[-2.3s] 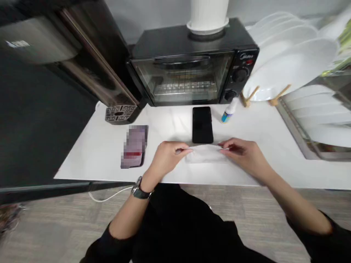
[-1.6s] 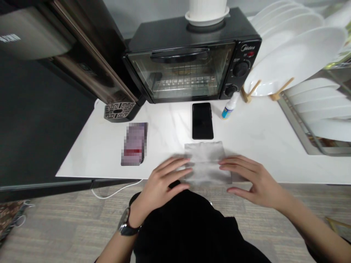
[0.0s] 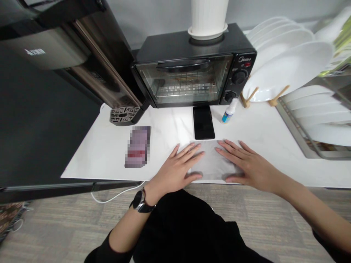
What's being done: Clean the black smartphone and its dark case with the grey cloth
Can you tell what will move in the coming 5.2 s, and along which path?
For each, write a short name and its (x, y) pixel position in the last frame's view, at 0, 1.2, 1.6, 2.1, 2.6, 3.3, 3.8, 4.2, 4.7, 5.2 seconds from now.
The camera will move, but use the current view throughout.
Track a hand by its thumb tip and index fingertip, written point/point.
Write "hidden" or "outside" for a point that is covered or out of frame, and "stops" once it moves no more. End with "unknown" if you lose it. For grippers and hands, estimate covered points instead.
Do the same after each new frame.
small white and blue spray bottle: (229, 113) (229, 113) (220, 118) (221, 124) (223, 124) (222, 124) (221, 131) (218, 138) (224, 132) (229, 132)
clear bottle cap: (235, 102) (234, 102) (213, 114) hidden hidden (202, 111) stops
left hand: (201, 177)/(205, 154) (204, 152)/(210, 135) (220, 117)/(217, 112) (218, 118)/(207, 128) (206, 108)/(199, 118) (208, 112)/(206, 112) stops
right hand: (226, 180)/(218, 149) (227, 116)/(233, 105) (214, 121)/(212, 119) (212, 126)/(214, 125) (218, 123)/(218, 123) (215, 131)/(208, 118) (217, 127)/(203, 119) (212, 143)/(203, 134) (232, 125)/(224, 142) (233, 114)/(232, 144)

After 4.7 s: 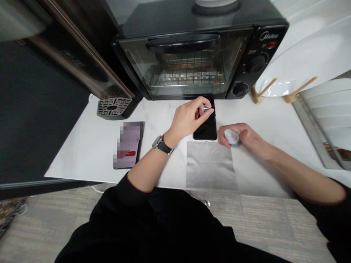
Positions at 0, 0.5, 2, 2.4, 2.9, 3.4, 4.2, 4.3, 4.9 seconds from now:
small white and blue spray bottle: (233, 137) (239, 138) (228, 151) (231, 150) (229, 148) (227, 152) (230, 124) (230, 124) (254, 107)
clear bottle cap: (206, 109) (206, 109) (208, 109) (207, 109) (207, 109) (207, 109) (219, 120) (220, 122) (263, 95)
left hand: (211, 111)/(209, 108) (211, 111)/(209, 108) (212, 111)/(211, 109) (212, 111)/(210, 109) (212, 111)/(211, 109) (212, 112)/(211, 110) (224, 124)/(221, 120) (225, 127)/(224, 122) (208, 116)/(197, 110)
right hand: (247, 132)/(230, 148) (248, 115)/(240, 151) (215, 156)/(217, 145) (219, 153)/(223, 146) (216, 153)/(220, 144) (217, 154)/(216, 147) (216, 127)/(223, 121) (215, 126)/(223, 122) (267, 84)/(246, 103)

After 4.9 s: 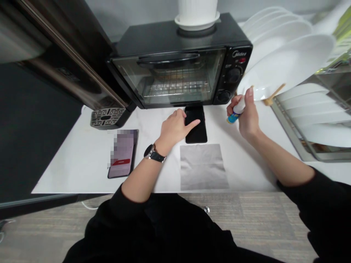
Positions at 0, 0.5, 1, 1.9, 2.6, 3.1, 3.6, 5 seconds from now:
black smartphone: (196, 125) (199, 116) (207, 118) (210, 123) (210, 110) (212, 113) (181, 90) (197, 128)
dark translucent phone case: hidden (199, 118) (207, 119) (211, 124) (211, 112) (214, 118) (210, 116) (206, 143)
left hand: (199, 121)/(188, 116) (197, 127)/(190, 111) (200, 133)/(201, 108) (203, 139)/(202, 108) (210, 130)/(196, 100) (209, 133)/(204, 100) (199, 118)/(176, 84) (183, 124)/(185, 106)
right hand: (244, 92)/(230, 108) (224, 103)/(235, 98) (227, 118)/(227, 100) (227, 103)/(221, 105) (237, 104)/(219, 109) (233, 103)/(217, 114) (229, 109)/(218, 114) (214, 119)/(214, 126)

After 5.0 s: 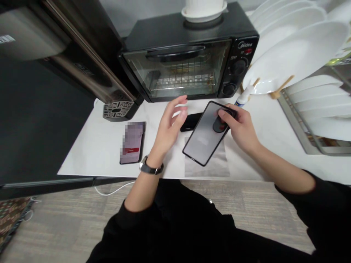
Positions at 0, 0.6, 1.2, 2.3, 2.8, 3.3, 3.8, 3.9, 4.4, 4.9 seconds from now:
grey cleaning cloth: (208, 162) (210, 156) (220, 144) (196, 156) (197, 149) (217, 150) (224, 148) (225, 147) (198, 152) (213, 145)
dark translucent phone case: (208, 133) (177, 148) (211, 155) (212, 153) (213, 152) (206, 154) (206, 149) (206, 148) (211, 146) (205, 150)
left hand: (186, 114)/(189, 97) (177, 164)/(163, 141) (211, 166)/(203, 139) (197, 165)/(194, 134) (199, 166)/(196, 134) (204, 168)/(197, 132) (203, 162)/(197, 130) (203, 162)/(197, 131) (198, 159)/(195, 132) (203, 162)/(198, 132)
right hand: (216, 109)/(216, 117) (220, 153)/(218, 147) (224, 157)/(221, 157) (191, 183)/(185, 166) (187, 185)/(188, 158) (205, 171)/(208, 148) (224, 167)/(222, 147) (221, 168)/(219, 146) (187, 184)/(187, 157) (200, 167)/(202, 146)

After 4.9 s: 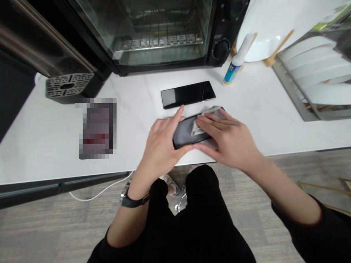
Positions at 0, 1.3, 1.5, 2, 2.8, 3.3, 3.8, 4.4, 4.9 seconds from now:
grey cleaning cloth: (206, 121) (201, 119) (192, 123) (199, 121) (188, 133) (194, 129) (206, 121) (219, 117) (208, 115)
dark translucent phone case: (196, 129) (199, 115) (204, 107) (202, 112) (206, 111) (202, 113) (197, 116) (198, 118) (196, 119)
left hand: (195, 144)/(186, 105) (192, 132)/(195, 96) (191, 133)/(196, 96) (191, 133)/(195, 98) (173, 134)/(198, 99) (186, 133)/(193, 95) (192, 133)/(192, 94) (195, 134)/(192, 97) (196, 135)/(194, 98)
right hand: (191, 149)/(192, 125) (216, 152)/(191, 125) (198, 150)/(179, 123) (208, 154)/(185, 129) (198, 153)/(179, 124) (201, 152)/(183, 128) (216, 143)/(202, 123) (223, 135)/(212, 115) (210, 131)/(199, 113)

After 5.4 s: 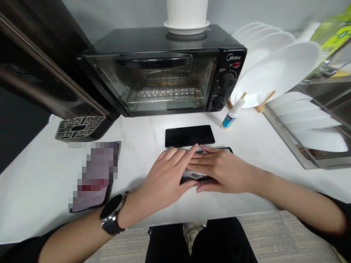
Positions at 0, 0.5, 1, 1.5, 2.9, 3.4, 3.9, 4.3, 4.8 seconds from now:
grey cleaning cloth: (195, 169) (201, 168) (222, 166) (195, 172) (200, 159) (198, 169) (221, 165) (211, 166) (199, 166)
dark translucent phone case: (206, 161) (210, 162) (205, 166) (214, 158) (206, 169) (213, 166) (207, 170) (199, 174) (201, 159)
left hand: (197, 182)/(198, 145) (198, 182)/(199, 146) (200, 183)/(198, 148) (188, 174)/(197, 147) (199, 185)/(200, 147) (200, 183)/(204, 150) (202, 186)/(201, 149) (198, 184)/(199, 148) (200, 178)/(200, 143)
right hand: (196, 195)/(182, 169) (203, 206)/(189, 178) (233, 191)/(221, 172) (193, 199)/(181, 168) (198, 196)/(185, 167) (204, 207)/(187, 185) (237, 194)/(220, 174) (196, 199)/(179, 179) (225, 207)/(194, 177)

